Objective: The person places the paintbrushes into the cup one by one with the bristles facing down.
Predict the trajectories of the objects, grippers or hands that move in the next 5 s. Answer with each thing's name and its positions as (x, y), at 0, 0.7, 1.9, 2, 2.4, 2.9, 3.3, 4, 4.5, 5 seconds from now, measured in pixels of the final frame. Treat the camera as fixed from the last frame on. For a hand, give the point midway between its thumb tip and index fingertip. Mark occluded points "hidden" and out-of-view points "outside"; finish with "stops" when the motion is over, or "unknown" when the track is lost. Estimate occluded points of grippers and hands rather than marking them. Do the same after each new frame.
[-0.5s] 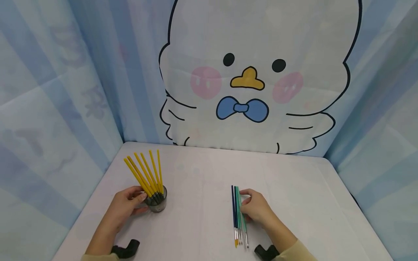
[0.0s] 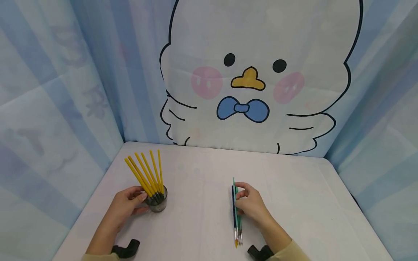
teal paintbrush: (236, 207) (212, 192) (178, 170) (177, 169) (169, 175) (166, 181) (159, 180) stops
right hand: (235, 193) (216, 176) (184, 158) (183, 158) (174, 163) (171, 168) (177, 170) (198, 174) (212, 178) (229, 183)

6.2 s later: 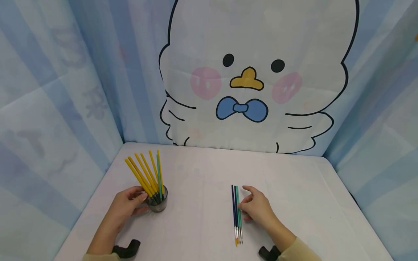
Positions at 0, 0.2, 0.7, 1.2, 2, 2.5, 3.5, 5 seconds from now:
teal paintbrush: (240, 214) (240, 214) (241, 214) (243, 214) (243, 213) (229, 200) (182, 173) (166, 180)
right hand: (241, 195) (240, 196) (242, 198) (243, 199) (240, 199) (228, 185) (188, 163) (184, 175)

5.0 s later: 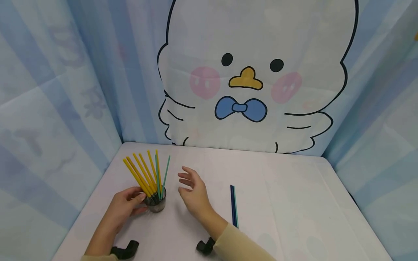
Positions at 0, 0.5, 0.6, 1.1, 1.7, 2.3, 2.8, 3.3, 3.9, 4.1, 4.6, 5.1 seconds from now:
teal paintbrush: (236, 214) (236, 214) (236, 214) (236, 214) (236, 214) (236, 214) (237, 214) (238, 214) (238, 214) (238, 214) (239, 213) (231, 206)
right hand: (182, 175) (195, 177) (197, 178) (213, 183) (230, 189) (240, 196) (237, 198) (239, 200) (238, 200) (240, 199) (239, 199) (231, 194)

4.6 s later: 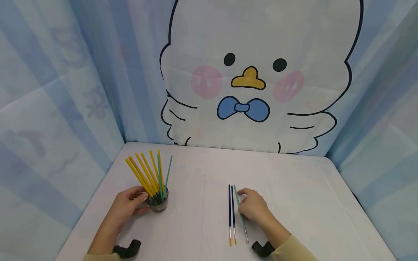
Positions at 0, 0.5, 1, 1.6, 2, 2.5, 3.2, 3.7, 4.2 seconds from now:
teal paintbrush: (242, 214) (233, 207) (209, 191) (186, 177) (175, 178) (171, 181) stops
right hand: (241, 200) (233, 195) (212, 178) (192, 167) (181, 169) (176, 174) (195, 178) (213, 180) (229, 185)

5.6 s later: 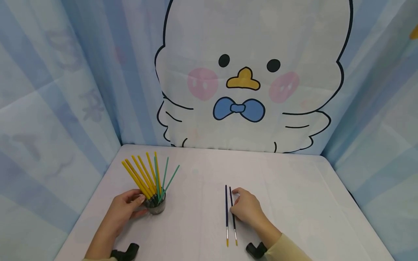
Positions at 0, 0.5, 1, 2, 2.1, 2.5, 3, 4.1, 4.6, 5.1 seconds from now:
dark blue paintbrush: (233, 216) (235, 217) (235, 217) (217, 202) (213, 199) (196, 195) (178, 184) (167, 190) stops
right hand: (235, 199) (235, 200) (235, 200) (218, 187) (215, 184) (200, 181) (186, 171) (173, 183) (183, 186) (194, 187)

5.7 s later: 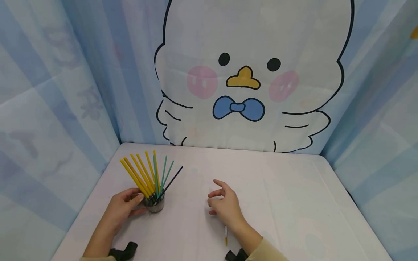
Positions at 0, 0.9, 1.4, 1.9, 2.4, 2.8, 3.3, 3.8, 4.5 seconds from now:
dark blue paintbrush: (226, 229) (226, 229) (227, 214) (228, 214) (230, 213) (218, 207) (204, 200) (191, 192) (175, 186)
right hand: (212, 188) (226, 194) (226, 197) (228, 197) (227, 195) (218, 189) (211, 185) (197, 179) (182, 177)

